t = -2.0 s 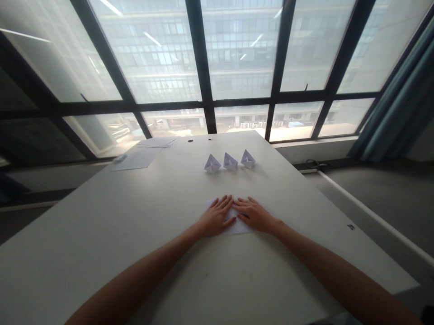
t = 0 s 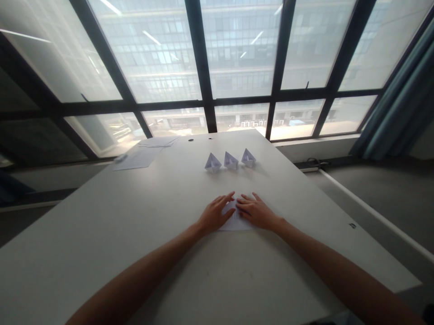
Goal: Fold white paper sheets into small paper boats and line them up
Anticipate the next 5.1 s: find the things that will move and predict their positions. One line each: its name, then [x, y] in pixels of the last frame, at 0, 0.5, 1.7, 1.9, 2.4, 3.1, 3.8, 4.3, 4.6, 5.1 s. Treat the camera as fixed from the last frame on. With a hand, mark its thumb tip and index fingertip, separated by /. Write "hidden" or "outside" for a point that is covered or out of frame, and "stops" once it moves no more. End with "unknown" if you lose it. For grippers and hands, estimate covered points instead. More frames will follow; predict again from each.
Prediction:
white paper sheet being folded: [234, 216] [239, 212] [241, 217] [240, 213] [241, 214] [246, 216] [240, 211] [240, 209] [240, 207] [242, 210]
left hand: [233, 209]/[236, 194] [236, 217]/[242, 208] [240, 227]/[242, 205] [236, 214]/[242, 208] [235, 221]/[243, 206] [239, 231]/[248, 210] [239, 227]/[245, 207] [238, 222]/[244, 211] [234, 209]/[238, 208] [236, 218]/[244, 206]
right hand: [241, 213]/[234, 207] [242, 210]/[239, 205] [243, 210]/[238, 201] [245, 209]/[239, 201] [244, 207]/[240, 209] [247, 205]/[243, 194] [244, 210]/[242, 210] [245, 219]/[244, 214] [246, 208]/[246, 212] [248, 205]/[241, 199]

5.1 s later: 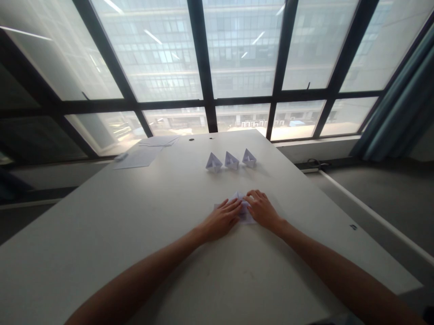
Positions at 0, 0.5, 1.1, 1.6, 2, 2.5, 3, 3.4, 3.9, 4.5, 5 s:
white paper sheet being folded: [242, 210] [238, 208] [239, 207] [238, 203] [239, 197] stops
left hand: [237, 218]/[245, 206] [235, 215]/[232, 199] [230, 205]/[229, 196] [227, 201]/[227, 200] [226, 199]/[226, 201] [224, 202]/[225, 195] [238, 218]/[243, 203] [235, 215]/[232, 199] [225, 205]/[226, 197] [225, 208]/[226, 200] [226, 203]/[224, 204]
right hand: [249, 206]/[241, 199] [245, 207]/[244, 195] [247, 207]/[243, 192] [249, 199]/[244, 186] [253, 196]/[250, 197] [253, 199]/[251, 194] [247, 203]/[241, 195] [244, 207]/[246, 194] [250, 202]/[247, 191] [252, 204]/[246, 187] [251, 200]/[252, 201]

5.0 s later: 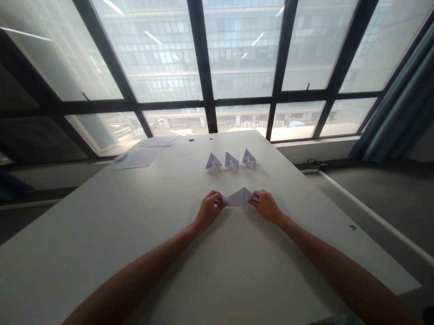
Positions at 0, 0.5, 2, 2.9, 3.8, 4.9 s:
white paper sheet being folded: [240, 199] [241, 197] [241, 196] [241, 198] [237, 192] [236, 189]
left hand: [226, 203]/[224, 204] [226, 203]/[225, 204] [225, 198]/[225, 196] [228, 201]/[229, 204] [224, 196]/[224, 197] [223, 194]/[223, 196]
right hand: [250, 200]/[252, 201] [250, 200]/[253, 204] [252, 198]/[255, 201] [250, 199]/[252, 202] [258, 194]/[254, 192] [256, 192]/[256, 194]

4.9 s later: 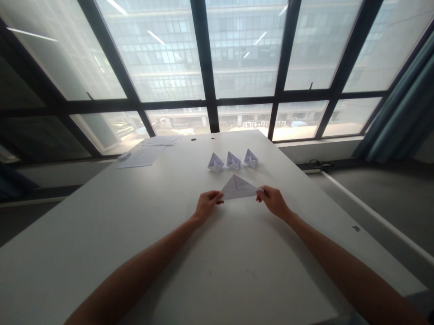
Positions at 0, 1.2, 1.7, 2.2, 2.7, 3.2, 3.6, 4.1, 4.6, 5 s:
white paper sheet being folded: [237, 189] [237, 189] [236, 190] [239, 191] [243, 200] [243, 203] stops
left hand: [224, 194]/[225, 195] [225, 194]/[225, 196] [224, 194]/[225, 196] [226, 195]/[227, 199] [229, 204]/[233, 194] [229, 210]/[238, 205] [227, 214]/[244, 207] [228, 216]/[245, 211] [231, 215]/[244, 212] [232, 214]/[244, 210]
right hand: [258, 192]/[257, 194] [257, 189]/[256, 191] [254, 192]/[254, 195] [256, 191]/[255, 192] [261, 193]/[259, 190] [261, 195]/[258, 190] [261, 196]/[258, 191] [260, 198]/[255, 186] [261, 198]/[260, 199] [255, 202]/[255, 199]

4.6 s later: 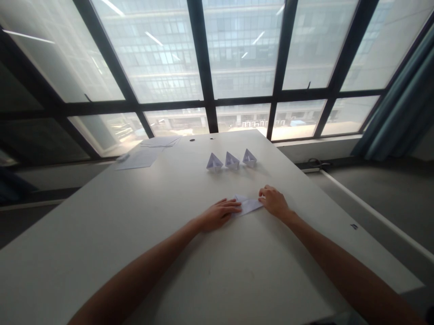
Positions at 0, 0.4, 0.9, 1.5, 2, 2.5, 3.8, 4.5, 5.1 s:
white paper sheet being folded: [247, 205] [246, 204] [247, 204] [247, 205] [243, 204] [237, 205] [237, 201] [234, 202] [238, 207]
left hand: [230, 215]/[243, 212] [232, 214]/[243, 210] [232, 215]/[244, 211] [232, 214]/[244, 211] [232, 213]/[243, 205] [226, 207]/[226, 194] [227, 203]/[229, 193] [226, 196]/[228, 189] [229, 210]/[240, 199]
right hand: [260, 198]/[260, 198] [254, 201]/[254, 198] [258, 198]/[256, 198] [266, 196]/[270, 196] [244, 210]/[249, 194] [251, 204]/[256, 191] [246, 202]/[245, 198] [246, 203]/[240, 191] [249, 211]/[238, 198]

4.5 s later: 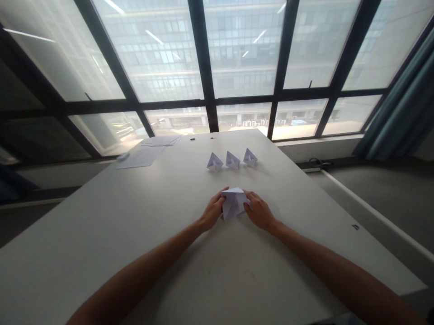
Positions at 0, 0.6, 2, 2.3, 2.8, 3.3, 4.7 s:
white paper sheet being folded: [235, 201] [239, 207] [240, 207] [241, 208] [240, 211] [241, 211] [238, 196]
left hand: [226, 196]/[229, 188] [229, 210]/[240, 199] [232, 208]/[236, 207] [230, 204]/[232, 205] [231, 205]/[233, 199] [232, 208]/[233, 201] [230, 203]/[232, 204]
right hand: [247, 203]/[240, 190] [249, 210]/[239, 198] [249, 206]/[245, 207] [249, 201]/[247, 202] [249, 202]/[248, 200] [246, 208]/[247, 202] [247, 200]/[245, 202]

